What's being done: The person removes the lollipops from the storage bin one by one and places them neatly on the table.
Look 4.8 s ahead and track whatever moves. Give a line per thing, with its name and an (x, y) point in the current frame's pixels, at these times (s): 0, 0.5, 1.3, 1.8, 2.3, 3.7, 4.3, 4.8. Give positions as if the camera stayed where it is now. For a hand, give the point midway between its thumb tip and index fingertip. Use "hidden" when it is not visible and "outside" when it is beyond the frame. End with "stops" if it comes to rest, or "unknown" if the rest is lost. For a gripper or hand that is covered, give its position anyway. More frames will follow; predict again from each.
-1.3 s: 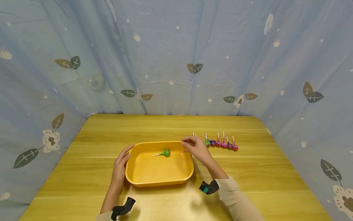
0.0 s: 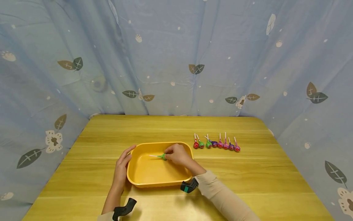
green lollipop: (163, 157) (164, 157) (170, 153) (184, 153) (199, 154) (243, 146) (241, 147) (241, 149)
right hand: (162, 155) (162, 157) (170, 152) (184, 153) (200, 153) (245, 146) (244, 147) (242, 147)

